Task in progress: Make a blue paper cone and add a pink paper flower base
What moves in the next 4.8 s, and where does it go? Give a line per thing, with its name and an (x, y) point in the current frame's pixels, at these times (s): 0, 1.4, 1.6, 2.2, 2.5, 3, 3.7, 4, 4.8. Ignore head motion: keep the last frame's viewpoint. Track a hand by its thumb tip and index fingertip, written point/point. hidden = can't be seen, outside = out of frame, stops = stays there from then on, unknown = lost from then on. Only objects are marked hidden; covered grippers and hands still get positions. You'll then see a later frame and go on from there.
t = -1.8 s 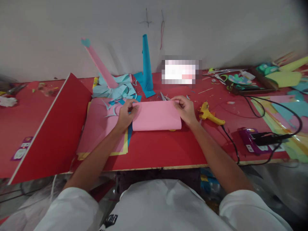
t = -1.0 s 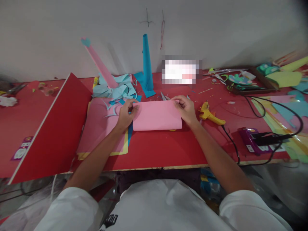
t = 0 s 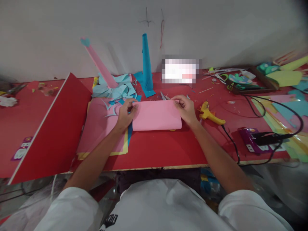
pink paper sheet: (156, 116) (156, 116) (151, 118) (133, 125) (133, 125) (132, 128) (131, 128) (131, 126) (139, 121)
left hand: (137, 105)/(137, 103) (138, 105)/(138, 104) (134, 105)/(133, 103) (127, 107)/(126, 107) (126, 107)/(126, 106) (128, 107)/(128, 107) (126, 106)/(126, 105) (127, 105)/(126, 106) (129, 104)/(127, 103)
right hand: (173, 100)/(172, 101) (172, 101)/(171, 102) (168, 104)/(168, 105) (152, 119)/(153, 120) (152, 120)/(151, 121) (152, 122)/(150, 122) (151, 122)/(149, 122) (150, 121)/(148, 121) (158, 113)/(156, 111)

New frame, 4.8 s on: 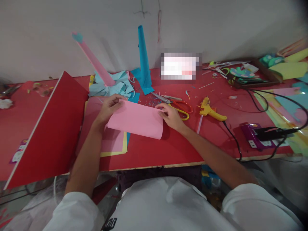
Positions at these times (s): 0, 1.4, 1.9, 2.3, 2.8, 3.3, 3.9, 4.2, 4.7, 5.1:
pink paper sheet: (137, 119) (154, 114) (154, 114) (154, 114) (154, 114) (153, 114) (154, 114) (154, 114) (156, 119) (157, 120)
left hand: (126, 102)/(124, 102) (134, 103)/(133, 100) (134, 104)/(135, 102) (134, 103)/(135, 102) (134, 103)/(134, 102) (134, 103)/(134, 102) (134, 102)/(133, 102) (134, 103)/(133, 102) (137, 110)/(139, 109) (138, 112)/(140, 110)
right hand: (157, 110)/(155, 109) (170, 99)/(169, 99) (170, 100)/(169, 99) (170, 99)/(169, 99) (169, 100)/(169, 99) (169, 100)/(168, 99) (169, 100)/(168, 99) (170, 99)/(168, 98) (171, 105)/(167, 106) (170, 106)/(167, 107)

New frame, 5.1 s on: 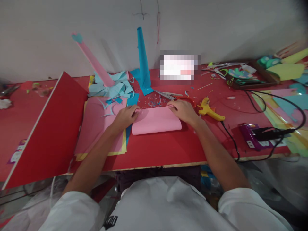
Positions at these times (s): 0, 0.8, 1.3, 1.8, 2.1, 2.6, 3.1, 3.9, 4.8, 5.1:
left hand: (138, 112)/(140, 110) (138, 112)/(139, 110) (139, 112)/(143, 112) (147, 117)/(147, 117) (151, 121)/(154, 118) (156, 129)/(154, 117) stops
right hand: (169, 106)/(166, 107) (169, 108)/(168, 105) (169, 108)/(170, 108) (170, 107)/(170, 108) (170, 107)/(170, 108) (171, 111)/(170, 112) (170, 113)/(168, 114) (169, 128)/(159, 134) (171, 128)/(167, 135) (174, 129)/(169, 136)

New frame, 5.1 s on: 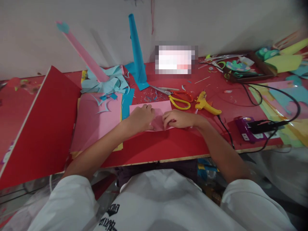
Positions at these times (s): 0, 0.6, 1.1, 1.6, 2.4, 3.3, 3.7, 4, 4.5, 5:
pink paper sheet: (153, 116) (153, 116) (153, 116) (152, 117) (151, 117) (151, 115) (150, 115) (145, 106) stops
left hand: (153, 126)/(150, 114) (154, 126)/(150, 113) (154, 126)/(150, 114) (145, 131)/(150, 114) (136, 140)/(144, 129) (151, 131)/(154, 126) (154, 128)/(157, 125) (142, 114)/(145, 114) (147, 114)/(147, 115) (144, 115)/(146, 118)
right hand: (170, 124)/(166, 132) (175, 127)/(168, 133) (173, 125)/(172, 131) (165, 123)/(169, 123) (165, 122)/(169, 123) (165, 121)/(168, 125) (163, 120)/(164, 123) (159, 113)/(154, 110) (153, 113)/(150, 116) (153, 113)/(150, 117)

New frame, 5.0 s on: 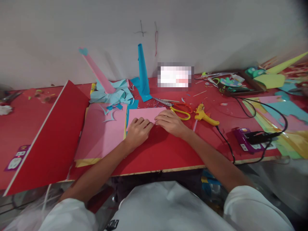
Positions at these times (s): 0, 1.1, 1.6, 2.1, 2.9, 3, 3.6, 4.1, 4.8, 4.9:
pink paper sheet: (148, 116) (145, 102) (152, 109) (157, 107) (154, 100) (153, 99) (152, 97) (162, 101) (156, 103) (156, 104)
left hand: (148, 124)/(150, 127) (141, 112)/(135, 112) (142, 113)/(140, 118) (144, 113)/(138, 119) (151, 117)/(149, 128) (150, 117)/(147, 127) (149, 117)/(147, 126) (149, 116)/(146, 124) (147, 115)/(141, 122) (147, 115)/(141, 122)
right hand: (157, 122)/(154, 126) (165, 108)/(165, 105) (164, 109)/(161, 107) (170, 104)/(169, 102) (167, 106)/(167, 116) (175, 101)/(175, 113) (171, 105)/(171, 113) (167, 105)/(171, 120) stops

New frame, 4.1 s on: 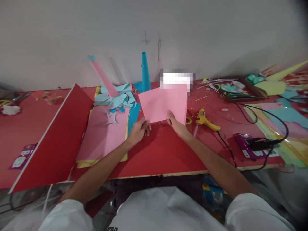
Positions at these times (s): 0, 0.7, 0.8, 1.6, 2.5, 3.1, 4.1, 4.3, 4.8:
pink paper sheet: (164, 105) (158, 107) (158, 108) (155, 102) (156, 107) (155, 105) (159, 118) (155, 119) (154, 119)
left hand: (151, 120)/(148, 127) (149, 118)/(143, 125) (149, 118)/(143, 125) (145, 116)/(142, 121) (154, 127)/(149, 134) (153, 125)/(148, 132) (147, 123)/(147, 122) (145, 119)/(145, 117) (144, 119)/(144, 116)
right hand: (169, 109)/(173, 124) (168, 111)/(173, 123) (170, 110)/(174, 122) (177, 104)/(177, 114) (158, 121)/(159, 127) (174, 107)/(174, 114) (168, 111)/(174, 117) (162, 116)/(163, 119) (168, 112)/(163, 107)

